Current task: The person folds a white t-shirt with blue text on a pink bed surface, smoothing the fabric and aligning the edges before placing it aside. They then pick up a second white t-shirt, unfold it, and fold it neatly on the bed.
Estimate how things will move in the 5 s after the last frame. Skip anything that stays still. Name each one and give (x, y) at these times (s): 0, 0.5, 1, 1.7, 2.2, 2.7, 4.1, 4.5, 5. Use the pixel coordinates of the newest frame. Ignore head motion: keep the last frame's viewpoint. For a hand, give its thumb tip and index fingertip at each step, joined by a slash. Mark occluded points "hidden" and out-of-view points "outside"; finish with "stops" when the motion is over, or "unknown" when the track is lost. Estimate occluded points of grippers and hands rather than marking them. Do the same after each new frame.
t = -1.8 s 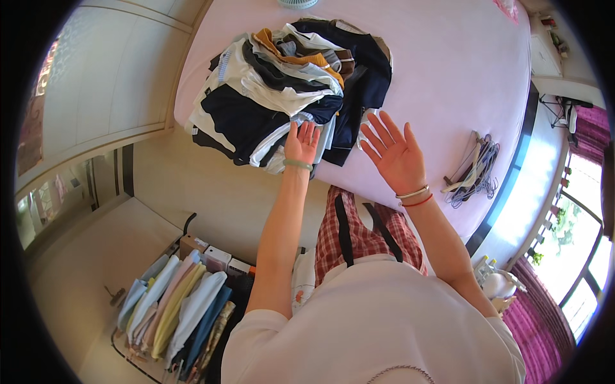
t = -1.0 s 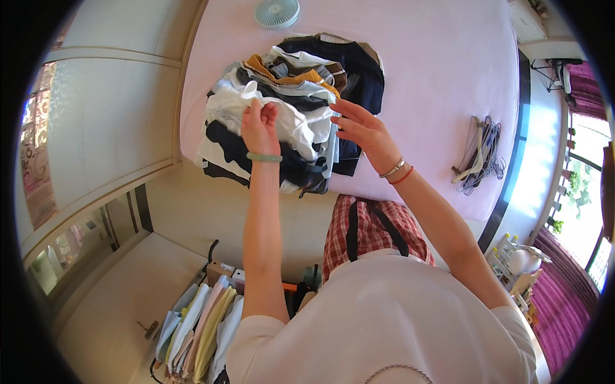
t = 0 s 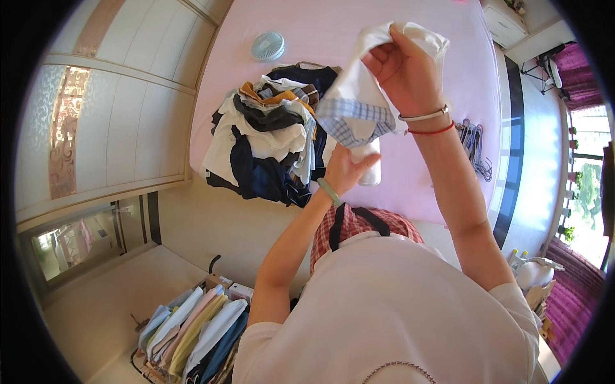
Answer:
white t-shirt with blue text and plaid cuffs: (363, 91) (373, 136) (399, 127) (431, 137) (416, 120) (452, 179) (405, 141) (479, 135) (472, 148)
left hand: (375, 160)/(364, 136) (348, 91)/(357, 91) (422, 146)/(405, 101) (399, 123)/(387, 103) (474, 155)/(479, 145) (415, 136)/(410, 118) (374, 62)/(375, 69) (393, 122)/(358, 89) (368, 142)/(373, 139)
right hand: (397, 28)/(380, 33) (405, 178)/(407, 133) (425, 120)/(408, 127) (505, 96)/(495, 117) (423, 141)/(421, 132) (475, 126)/(468, 114) (464, 171)/(456, 167) (536, 148)/(528, 132) (562, 187)/(571, 177)

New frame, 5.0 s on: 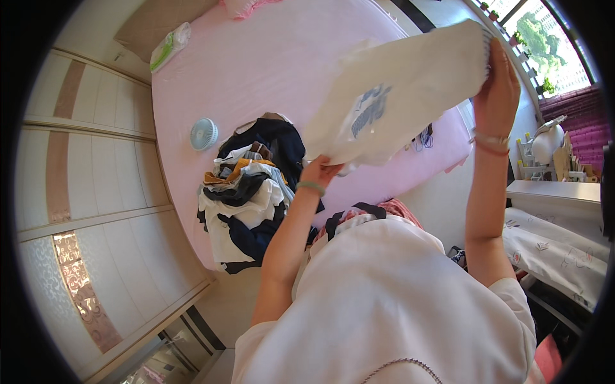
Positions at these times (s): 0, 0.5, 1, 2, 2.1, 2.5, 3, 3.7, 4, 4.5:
white t-shirt with blue text and plaid cuffs: (394, 96) (297, 138) (366, 129) (370, 146) (370, 148) (399, 170) (354, 164) (372, 121) (364, 145) (377, 173)
left hand: (324, 155)/(327, 149) (336, 127)/(332, 111) (382, 195)/(401, 160) (380, 182)/(379, 163) (394, 193)/(396, 174) (415, 206)/(417, 177) (312, 134)/(325, 143) (257, 157)/(265, 172) (298, 135)/(303, 128) (352, 162)/(353, 151)
right hand: (483, 55)/(486, 39) (370, 149)/(367, 147) (365, 131)/(362, 115) (356, 146)/(348, 134) (354, 136)/(341, 128) (367, 102)/(326, 105) (360, 138)/(340, 142) (413, 74)/(408, 64) (358, 117)/(343, 110) (491, 87)/(492, 94)

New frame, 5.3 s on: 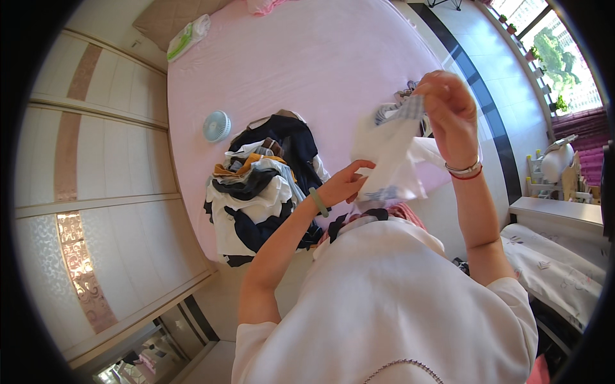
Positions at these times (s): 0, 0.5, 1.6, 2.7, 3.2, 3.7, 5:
white t-shirt with blue text and plaid cuffs: (392, 154) (418, 141) (364, 188) (344, 136) (337, 129) (324, 125) (316, 122)
left hand: (367, 179)/(372, 168) (374, 152)/(381, 164) (371, 182)/(369, 177) (284, 108)/(293, 92) (276, 118)/(280, 118) (249, 101)/(244, 101) (305, 123)/(290, 104)
right hand: (434, 100)/(431, 71) (494, 111)/(498, 80) (369, 147)/(355, 155) (391, 119)/(394, 118) (411, 63)/(409, 73) (407, 83)/(400, 68) (311, 107)/(309, 103)

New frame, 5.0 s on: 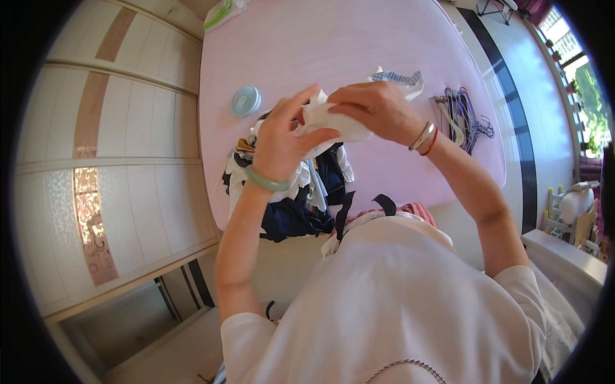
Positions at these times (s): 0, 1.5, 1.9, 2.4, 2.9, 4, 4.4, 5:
white t-shirt with blue text and plaid cuffs: (341, 123) (320, 164) (304, 157) (321, 160) (313, 149) (308, 126) (301, 123) (301, 135)
left hand: (331, 122)/(318, 100) (260, 158)/(254, 161) (257, 148)/(250, 150) (295, 148)/(285, 150) (237, 165)/(231, 141) (225, 133)/(212, 137) (227, 138)/(218, 134) (275, 102)/(269, 95)
right hand: (339, 107)/(338, 102) (411, 107)/(407, 94) (417, 102)/(410, 82) (391, 95)/(402, 67) (384, 57)/(381, 56) (385, 24)/(384, 20) (400, 15)/(396, 7) (277, 113)/(280, 85)

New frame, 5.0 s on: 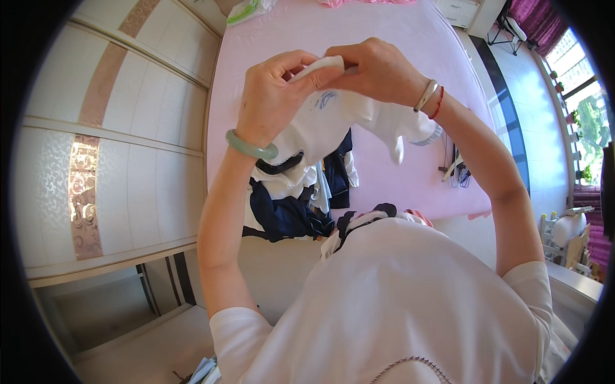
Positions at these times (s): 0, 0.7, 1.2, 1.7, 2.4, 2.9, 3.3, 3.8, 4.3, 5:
white t-shirt with blue text and plaid cuffs: (341, 110) (380, 79) (404, 80) (395, 101) (383, 105) (391, 113) (396, 116) (431, 95) (430, 102) (354, 121)
left hand: (326, 75)/(319, 70) (338, 151)/(352, 168) (346, 158)/(352, 156) (278, 165)/(275, 155) (242, 162)/(232, 156) (262, 166)/(256, 156) (272, 173)/(289, 163) (329, 143)/(337, 142) (300, 164)/(303, 159) (299, 109)/(297, 99)
right hand: (323, 86)/(328, 65) outside outside (444, 6)/(440, 5) (470, 19)/(467, 16) (457, 30)/(455, 24) (441, 27)/(442, 21) (458, 24)/(459, 17) (468, 24)/(467, 24) (433, 101)/(423, 67)

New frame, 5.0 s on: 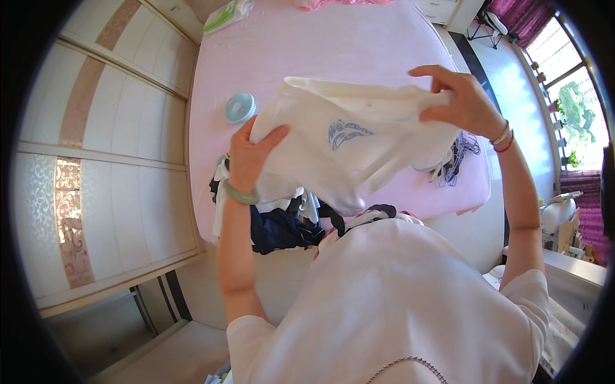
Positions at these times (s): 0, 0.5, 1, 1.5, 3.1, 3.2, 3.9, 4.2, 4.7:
white t-shirt with blue text and plaid cuffs: (346, 139) (388, 126) (364, 113) (343, 110) (364, 170) (365, 170) (370, 176) (359, 167) (325, 158)
left hand: (286, 129)/(283, 118) (320, 151)/(318, 132) (273, 93)/(266, 92) (251, 96)/(253, 95) (354, 104)/(347, 74) (356, 103)/(347, 72) (362, 144)/(358, 115) (338, 132)/(330, 118) (265, 150)/(268, 138)
right hand: (428, 114)/(417, 80) (436, 75)/(434, 72) (472, 59)/(460, 56) (434, 40)/(430, 37) (367, 119)/(369, 98) (368, 120)/(370, 97) (360, 123)/(366, 105) (367, 148)/(373, 128) (384, 184)/(386, 178)

